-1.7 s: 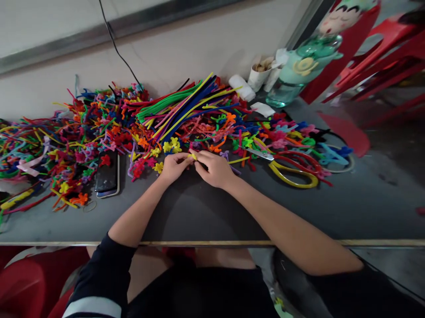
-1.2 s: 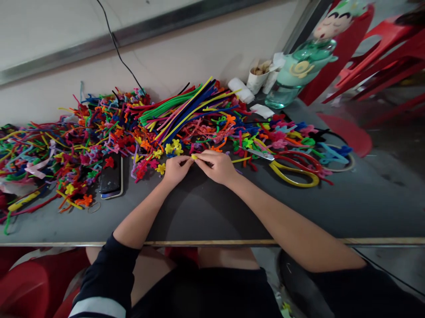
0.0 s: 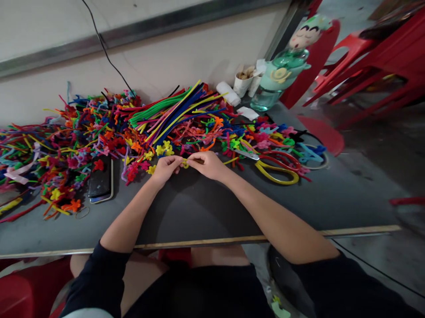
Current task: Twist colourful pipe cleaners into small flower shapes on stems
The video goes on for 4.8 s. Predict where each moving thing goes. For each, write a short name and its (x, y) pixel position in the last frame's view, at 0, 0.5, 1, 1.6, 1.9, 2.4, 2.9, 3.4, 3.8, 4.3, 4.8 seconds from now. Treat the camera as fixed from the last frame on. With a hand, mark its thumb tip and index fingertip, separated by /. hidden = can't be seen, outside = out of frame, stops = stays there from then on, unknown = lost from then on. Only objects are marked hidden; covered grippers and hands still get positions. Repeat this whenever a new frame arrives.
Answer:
left hand: (185, 158)/(183, 165) (185, 162)/(182, 167) (181, 161)/(187, 157) (178, 166)/(186, 160) (179, 166)/(185, 159) (178, 167)/(184, 166) (180, 161)/(183, 167) (185, 159)/(185, 160) (185, 159)/(185, 162) (180, 156)/(182, 154) (184, 160)/(184, 167)
right hand: (185, 162)/(185, 166) (186, 163)/(186, 168) (185, 162)/(188, 167) (184, 166)/(185, 168) (183, 165)/(185, 168) (184, 171)/(185, 174) (186, 161)/(185, 164) (188, 159)/(186, 162) (186, 161)/(186, 165) (186, 161)/(187, 165) (184, 165)/(184, 167)

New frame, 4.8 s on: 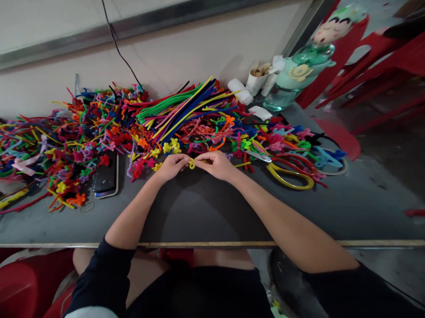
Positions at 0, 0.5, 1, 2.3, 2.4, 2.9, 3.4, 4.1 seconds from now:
yellow pipe cleaner: (192, 163) (193, 164) (193, 166) (189, 159) (189, 160) (199, 155) (223, 153) (192, 156)
left hand: (192, 158)/(191, 165) (190, 160)/(191, 163) (192, 161)/(192, 164) (182, 154)/(188, 150) (183, 156)/(186, 152) (179, 159)/(184, 155) (181, 158)/(186, 155) (190, 161)/(192, 161)
right hand: (192, 164)/(191, 166) (193, 165)/(194, 168) (191, 164)/(194, 167) (190, 161)/(191, 164) (189, 160)/(190, 164) (199, 155)/(200, 159) (213, 148)/(219, 157) (193, 158)/(198, 163)

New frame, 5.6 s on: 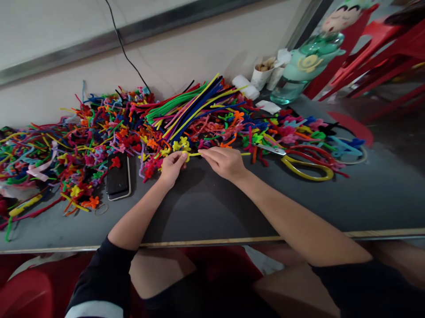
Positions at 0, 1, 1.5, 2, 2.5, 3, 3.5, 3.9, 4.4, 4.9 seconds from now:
yellow pipe cleaner: (195, 155) (195, 154) (201, 158) (197, 157) (197, 158) (197, 169) (198, 165) (197, 157) stops
left hand: (189, 153)/(188, 158) (185, 151)/(185, 155) (201, 162)/(199, 163) (195, 159)/(191, 157) (197, 160)/(193, 158) (191, 164)/(197, 161) (193, 169)/(196, 166) (198, 163)/(196, 162) (198, 163)/(195, 158) (195, 159)/(193, 161)
right hand: (203, 156)/(197, 153) (202, 157)/(199, 157) (206, 149)/(205, 151) (200, 161)/(194, 162) (198, 164)/(195, 167) (197, 171)/(199, 178) (199, 161)/(199, 169) (198, 159)/(199, 166) (199, 160)/(195, 163) (196, 162)/(195, 165)

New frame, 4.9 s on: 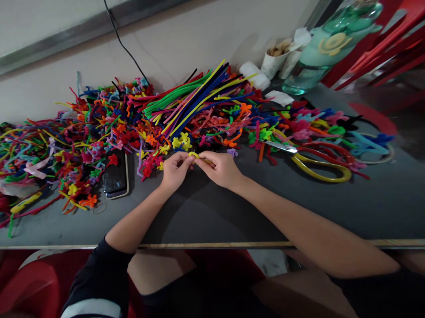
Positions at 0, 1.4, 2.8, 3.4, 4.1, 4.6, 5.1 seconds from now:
yellow pipe cleaner: (195, 155) (199, 170) (200, 160) (198, 164) (199, 161) (202, 159) (193, 157)
left hand: (195, 157)/(192, 159) (189, 169)/(197, 166) (196, 161)/(194, 162) (196, 161)/(197, 164) (195, 159)/(198, 155) (198, 161)/(198, 157) (196, 159)/(198, 151)
right hand: (196, 160)/(195, 163) (194, 174)/(196, 176) (203, 161)/(201, 160) (200, 165)/(196, 166) (197, 161)/(200, 166) (198, 158)/(197, 161) (197, 157)/(195, 153)

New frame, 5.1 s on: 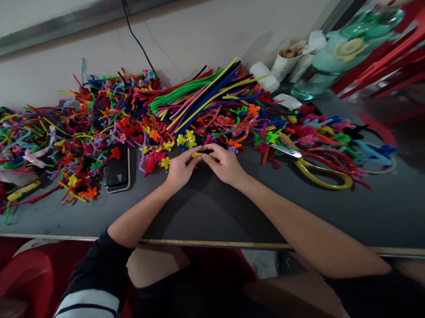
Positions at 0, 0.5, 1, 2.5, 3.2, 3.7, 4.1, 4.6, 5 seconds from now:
yellow pipe cleaner: (197, 155) (204, 153) (209, 158) (201, 177) (195, 176) (198, 179) (199, 180) (202, 179) (201, 175)
scissors with red and yellow handles: (311, 162) (311, 162) (309, 162) hidden (234, 174) (237, 176) (238, 178) (239, 177) (259, 161)
left hand: (200, 158)/(203, 149) (198, 151)/(195, 155) (199, 152)/(198, 152) (204, 155)/(200, 165) (200, 154)/(197, 161) (203, 156)/(200, 164) (206, 158)/(201, 164) (205, 159)/(202, 165) (198, 152)/(198, 160)
right hand: (202, 155)/(199, 151) (215, 147)/(211, 138) (323, 163)/(322, 152) unknown

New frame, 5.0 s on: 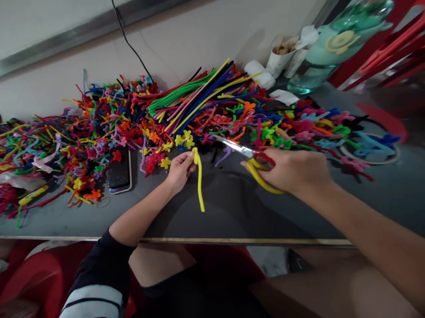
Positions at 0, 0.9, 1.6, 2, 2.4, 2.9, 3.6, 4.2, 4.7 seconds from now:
yellow pipe cleaner: (200, 173) (203, 150) (203, 157) (204, 156) (202, 161) (200, 155) (200, 155) (200, 154) (201, 151)
scissors with red and yellow handles: (256, 157) (291, 142) stops
left hand: (196, 152)/(196, 159) (199, 155)/(197, 158) (196, 154)/(188, 149) (200, 155)/(192, 154) (199, 158)/(201, 157) (192, 152)/(194, 150) (197, 154)/(195, 154) (191, 148)/(198, 152) (196, 152)/(198, 153)
right hand: (245, 163)/(265, 159) (202, 156)/(198, 158) (201, 158)/(200, 161) (201, 155)/(200, 162) (200, 156)/(206, 167) (203, 155)/(202, 159) (200, 159)/(198, 157) (203, 154)/(199, 152) (213, 145)/(205, 141)

